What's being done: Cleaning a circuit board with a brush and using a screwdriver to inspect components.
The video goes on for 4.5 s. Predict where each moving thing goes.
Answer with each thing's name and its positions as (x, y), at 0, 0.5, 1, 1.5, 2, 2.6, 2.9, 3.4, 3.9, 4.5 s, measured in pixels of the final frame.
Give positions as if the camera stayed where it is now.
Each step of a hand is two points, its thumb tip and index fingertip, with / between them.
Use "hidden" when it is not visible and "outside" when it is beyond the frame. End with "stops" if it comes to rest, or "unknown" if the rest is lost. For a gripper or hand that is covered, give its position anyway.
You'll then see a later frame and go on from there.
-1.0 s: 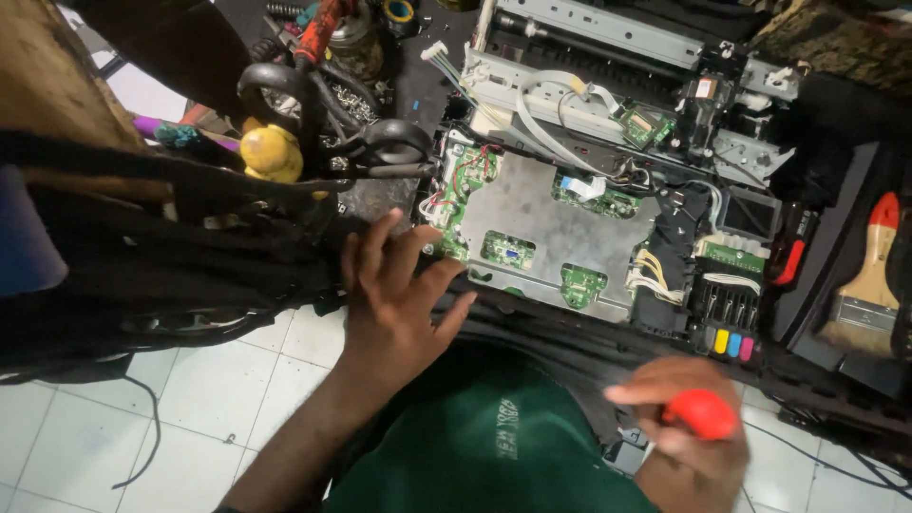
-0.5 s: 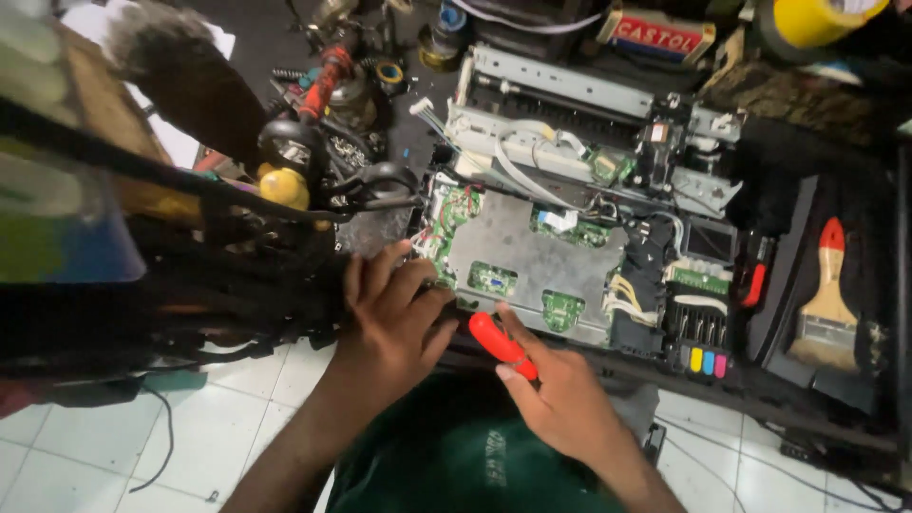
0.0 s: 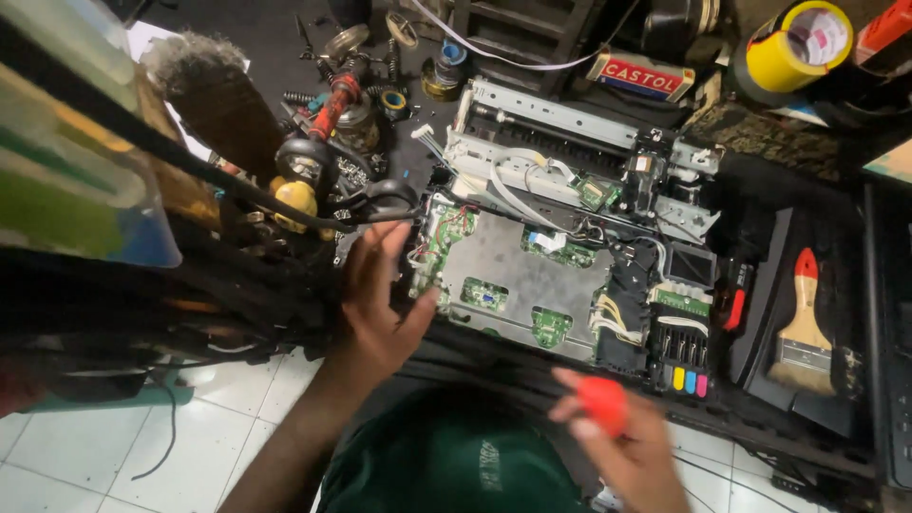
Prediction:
red-handled screwdriver: (601, 406) (737, 402) (741, 400) (748, 400) (686, 436) (703, 403) (714, 384) (738, 338) (734, 387) (645, 419)
open printer chassis with circuit board: (564, 239) (564, 239) (572, 236) (557, 241) (556, 246) (555, 259) (538, 261) (546, 256) (555, 247) (572, 241)
left hand: (432, 290)/(410, 237) (411, 322)/(397, 282) (406, 288)/(406, 267) (399, 312)/(395, 290) (386, 297)/(416, 309) (408, 346)/(411, 352) (420, 373)/(399, 367) (442, 361)/(445, 362) (478, 363)/(467, 372) (463, 382)/(486, 382)
right hand: (578, 416)/(566, 371) (710, 411)/(718, 400) (707, 401)/(713, 370) (714, 390)/(712, 366) (653, 412)/(658, 399) (671, 385)/(668, 415) (680, 370)/(682, 399) (703, 326)/(703, 348) (695, 371)/(704, 346) (605, 424)/(650, 384)

